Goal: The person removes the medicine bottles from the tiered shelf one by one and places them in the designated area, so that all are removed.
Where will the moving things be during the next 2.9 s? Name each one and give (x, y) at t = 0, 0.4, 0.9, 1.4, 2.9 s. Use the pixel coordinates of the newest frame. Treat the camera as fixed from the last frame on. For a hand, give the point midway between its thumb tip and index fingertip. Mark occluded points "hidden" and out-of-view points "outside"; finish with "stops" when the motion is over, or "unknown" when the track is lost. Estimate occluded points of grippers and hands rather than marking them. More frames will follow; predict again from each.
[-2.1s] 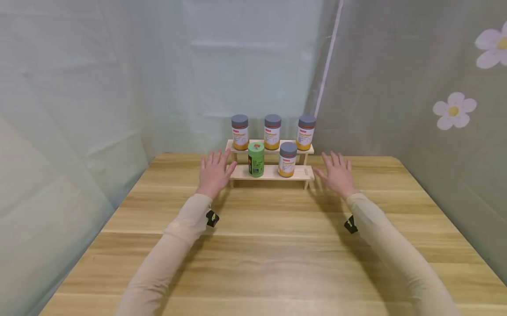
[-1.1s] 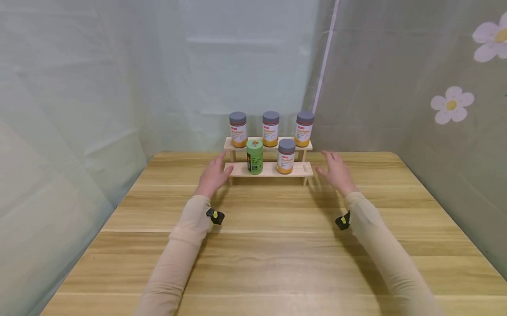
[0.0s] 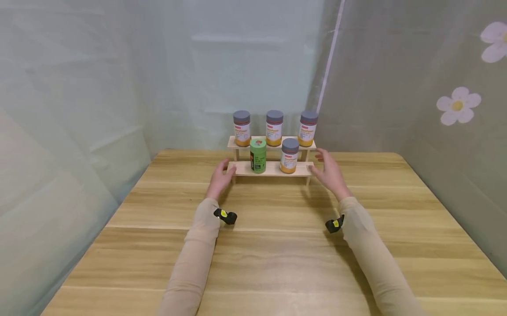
right hand: (305, 157) (304, 154) (308, 144) (310, 134) (301, 118)

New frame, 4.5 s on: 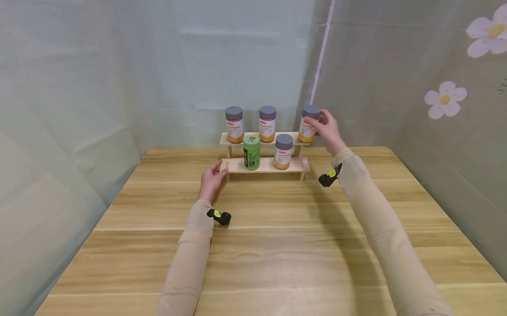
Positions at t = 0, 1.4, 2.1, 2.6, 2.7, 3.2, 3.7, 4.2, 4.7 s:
white and orange medicine bottle with gray cap: (309, 124) (327, 129) (325, 137) (323, 142) (323, 143) (321, 148) (322, 152) stops
right hand: (302, 113) (323, 117) (318, 126) (317, 133) (317, 134) (316, 140) (316, 144) stops

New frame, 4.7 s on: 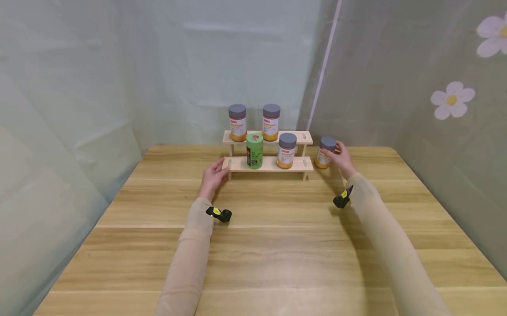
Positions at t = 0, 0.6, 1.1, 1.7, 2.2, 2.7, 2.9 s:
right hand: (321, 144) (322, 133) (318, 128) (307, 125) (298, 123) (291, 123) (289, 123)

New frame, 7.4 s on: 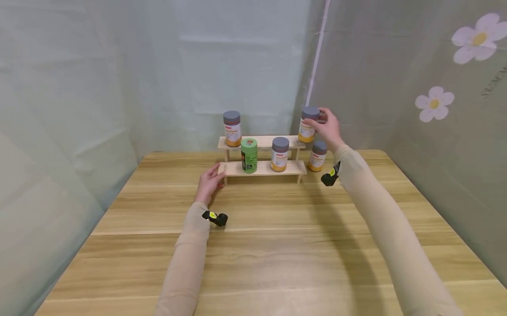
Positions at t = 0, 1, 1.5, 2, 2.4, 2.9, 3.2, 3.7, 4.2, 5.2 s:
white and orange medicine bottle with gray cap: (308, 125) (327, 130) (341, 133) (343, 138) (343, 143) (341, 149) (341, 154) (339, 156) stops
right hand: (303, 114) (325, 118) (338, 121) (341, 128) (340, 133) (338, 140) (337, 144) (338, 147) (336, 148) (332, 139)

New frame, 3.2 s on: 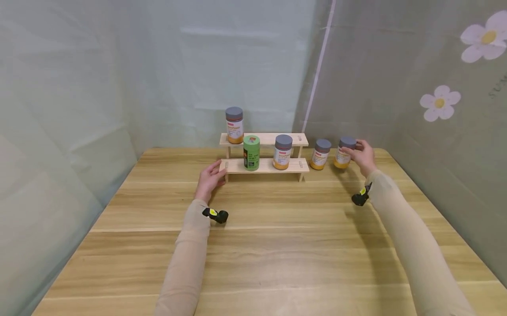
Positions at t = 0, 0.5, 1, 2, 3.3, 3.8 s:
right hand: (340, 142) (341, 145) (339, 147) (336, 137) (297, 128) (282, 124)

